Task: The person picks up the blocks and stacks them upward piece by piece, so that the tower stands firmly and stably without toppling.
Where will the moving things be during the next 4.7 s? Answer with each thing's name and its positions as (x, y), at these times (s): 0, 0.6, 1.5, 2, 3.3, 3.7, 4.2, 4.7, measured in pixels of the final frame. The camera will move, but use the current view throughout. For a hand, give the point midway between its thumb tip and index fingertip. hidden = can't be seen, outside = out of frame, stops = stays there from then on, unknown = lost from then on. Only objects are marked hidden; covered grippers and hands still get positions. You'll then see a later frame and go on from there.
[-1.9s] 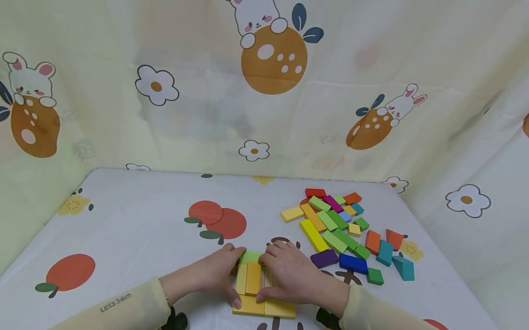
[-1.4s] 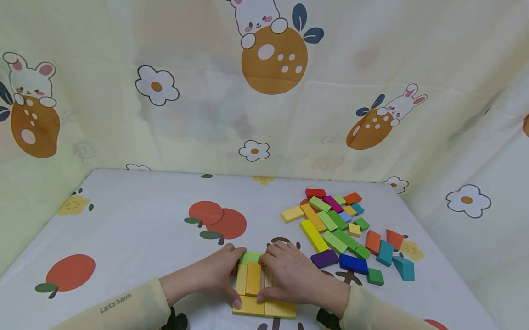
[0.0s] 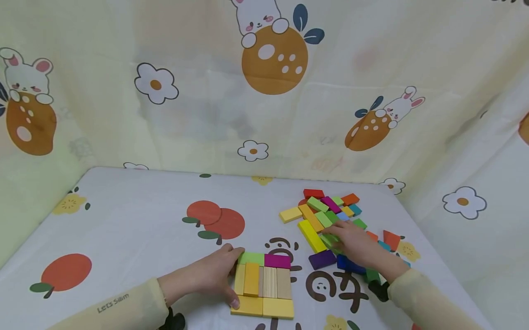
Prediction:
light green block: (329, 240) (332, 242) (329, 238) (284, 275) (279, 280) stops
right hand: (332, 238) (337, 239) (334, 240) (292, 274) (287, 280) stops

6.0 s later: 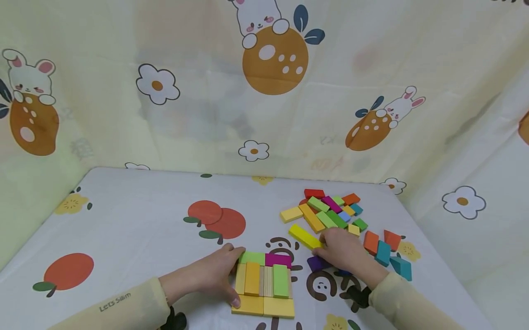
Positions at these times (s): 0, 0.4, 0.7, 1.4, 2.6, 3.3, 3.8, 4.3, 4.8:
long bright yellow block: (306, 237) (305, 240) (305, 240) (270, 259) (268, 263) stops
long orange-yellow block: (312, 217) (312, 217) (312, 217) (312, 217) (312, 217) (312, 217) (311, 217) (316, 226) (318, 230)
right hand: (323, 247) (324, 243) (324, 242) (294, 259) (292, 266) (316, 228) (325, 232) (334, 238) (337, 242)

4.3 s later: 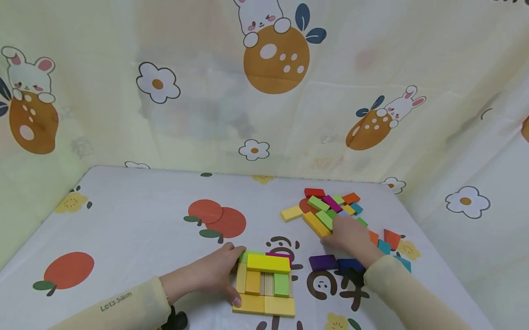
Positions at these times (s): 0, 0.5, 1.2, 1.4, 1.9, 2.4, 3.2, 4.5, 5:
long orange-yellow block: (317, 225) (318, 229) (317, 228) (302, 233) (270, 277) stops
right hand: (335, 238) (337, 242) (336, 238) (325, 242) (297, 276) (295, 279) (295, 279) (285, 266) (301, 223)

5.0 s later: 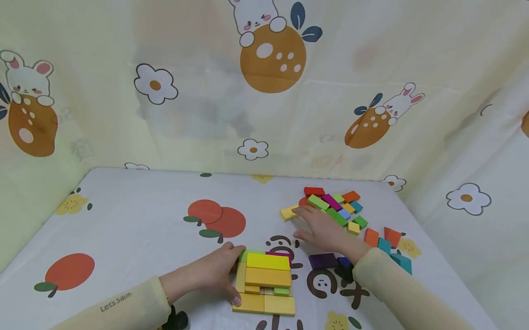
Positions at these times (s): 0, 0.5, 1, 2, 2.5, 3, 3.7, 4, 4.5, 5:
pale yellow block: (288, 213) (287, 215) (290, 219) (290, 240) (291, 241) (282, 237) (264, 264) stops
right hand: (300, 222) (297, 219) (299, 224) (305, 246) (301, 241) (293, 239) (276, 262) (275, 263) (276, 262) (313, 208)

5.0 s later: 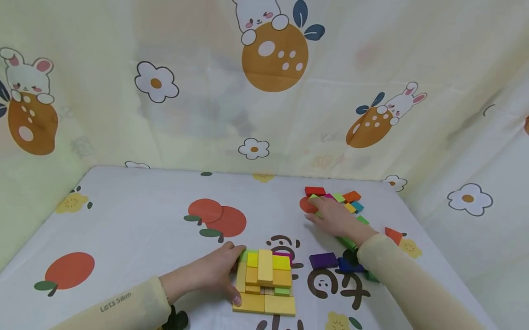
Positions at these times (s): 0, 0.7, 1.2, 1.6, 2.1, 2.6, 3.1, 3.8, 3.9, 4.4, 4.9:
light green block: (313, 197) (305, 205) (298, 225) (298, 223) (298, 225) (284, 258) (280, 267) stops
left hand: (256, 269) (256, 269) (256, 269) (256, 270) (256, 270) (255, 269) (255, 270) (255, 270) (255, 270) (255, 267) (269, 268)
right hand: (314, 208) (314, 205) (308, 219) (309, 224) (308, 225) (296, 256) (291, 265) stops

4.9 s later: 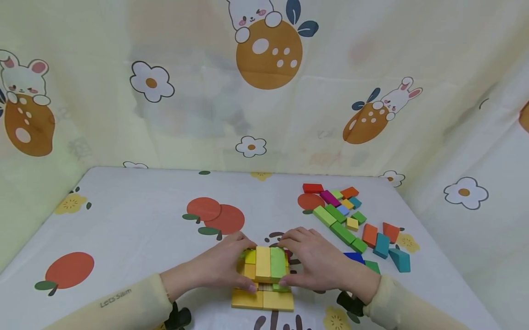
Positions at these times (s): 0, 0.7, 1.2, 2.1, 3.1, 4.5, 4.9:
light green block: (324, 215) (324, 215) (324, 215) (324, 215) (324, 215) (311, 228) (311, 229)
right hand: (286, 261) (290, 266) (291, 267) (275, 261) (273, 261) (323, 229) (326, 231)

